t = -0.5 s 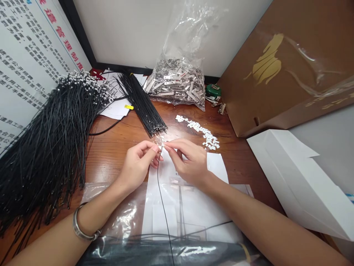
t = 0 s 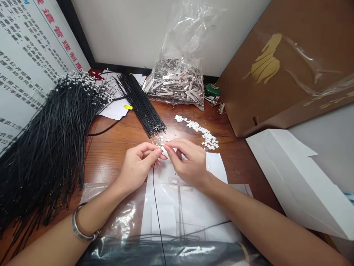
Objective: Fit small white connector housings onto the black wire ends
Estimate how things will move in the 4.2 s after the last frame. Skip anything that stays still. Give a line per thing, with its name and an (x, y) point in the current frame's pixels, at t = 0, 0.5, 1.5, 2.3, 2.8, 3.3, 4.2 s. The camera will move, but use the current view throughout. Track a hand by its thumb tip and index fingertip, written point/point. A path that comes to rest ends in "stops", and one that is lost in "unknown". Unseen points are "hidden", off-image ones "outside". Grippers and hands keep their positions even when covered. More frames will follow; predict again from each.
thin black wire: (157, 211) (151, 209) (154, 210) (156, 205) (156, 205) (155, 207) (151, 206)
left hand: (164, 149)/(163, 153) (163, 152)/(163, 152) (162, 148)/(161, 151) (166, 147)/(161, 150) (167, 147)/(162, 150) (162, 146)/(158, 147) (164, 147)/(160, 150)

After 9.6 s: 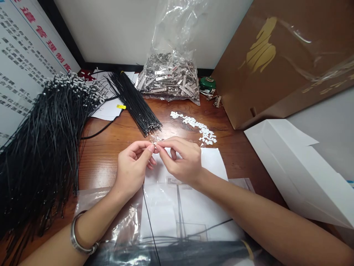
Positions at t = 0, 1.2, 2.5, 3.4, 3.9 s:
thin black wire: (146, 205) (165, 207) (184, 203) (191, 205) (197, 205)

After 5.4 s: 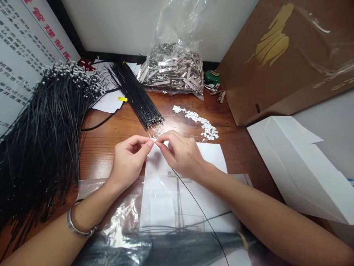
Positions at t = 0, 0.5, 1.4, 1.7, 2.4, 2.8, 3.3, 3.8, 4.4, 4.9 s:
thin black wire: (195, 199) (183, 200) (181, 198) (182, 198) (167, 197) (161, 193) (153, 192) (151, 192) (149, 192) (147, 193)
left hand: (153, 142)/(154, 146) (154, 142)/(155, 144) (157, 145)/(160, 143) (158, 147)/(162, 145) (158, 142)/(156, 140) (161, 146)/(161, 146) (159, 144)/(158, 147) stops
right hand: (159, 143)/(159, 144) (160, 145)/(157, 149) (160, 145)/(160, 152) (161, 146)/(158, 151) (160, 143)/(157, 142) (162, 143)/(159, 144) (162, 142)/(159, 143) (162, 143)/(157, 145) (162, 143)/(157, 144) (161, 146)/(158, 149)

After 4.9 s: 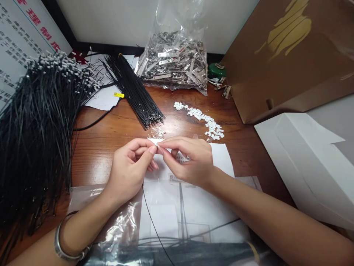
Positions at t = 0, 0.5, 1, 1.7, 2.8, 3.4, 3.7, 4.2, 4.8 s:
left hand: (160, 146)/(158, 149) (160, 145)/(157, 147) (162, 145)/(155, 145) (164, 147)/(157, 144) stops

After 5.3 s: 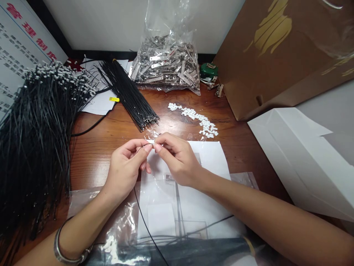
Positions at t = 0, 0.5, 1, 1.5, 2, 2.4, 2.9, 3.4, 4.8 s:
thin black wire: (138, 202) (138, 203) (138, 204) (138, 204) (138, 205) (138, 205) (139, 205) (139, 205) (150, 208)
right hand: (155, 145)/(156, 154) (156, 145)/(157, 153) (156, 145)/(156, 153) (156, 144)/(157, 153) (157, 144)/(157, 157) (157, 145)/(156, 158) (157, 145)/(157, 157) (158, 147)/(160, 158) (158, 142)/(150, 145)

